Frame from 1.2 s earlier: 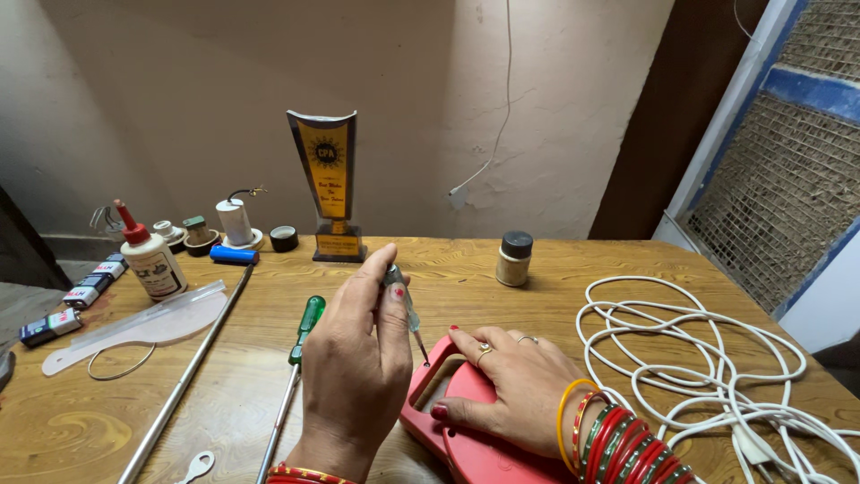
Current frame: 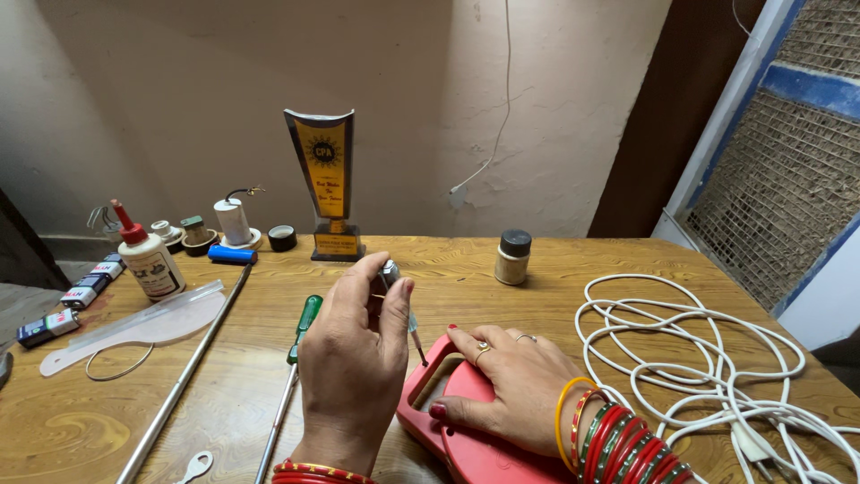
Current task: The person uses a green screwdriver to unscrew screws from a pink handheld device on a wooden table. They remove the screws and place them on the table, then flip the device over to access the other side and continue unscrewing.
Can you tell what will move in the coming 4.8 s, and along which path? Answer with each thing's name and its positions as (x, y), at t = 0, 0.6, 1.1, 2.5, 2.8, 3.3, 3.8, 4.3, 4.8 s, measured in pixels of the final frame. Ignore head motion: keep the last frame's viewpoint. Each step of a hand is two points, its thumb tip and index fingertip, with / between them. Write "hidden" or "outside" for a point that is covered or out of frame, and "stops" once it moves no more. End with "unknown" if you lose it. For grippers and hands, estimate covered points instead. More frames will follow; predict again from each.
small clear-handled tester screwdriver with metal cap: (407, 313) (403, 306) (413, 314) (400, 313) (428, 304) (400, 320) (409, 306) (417, 339) (396, 320)
left hand: (404, 281)/(382, 259) (430, 288)/(390, 247) (406, 282)/(399, 247) (427, 281)/(393, 267) (428, 291)/(433, 255) (425, 283)/(397, 292) (419, 286)/(408, 261) (402, 278)/(407, 286) (412, 276)/(387, 294)

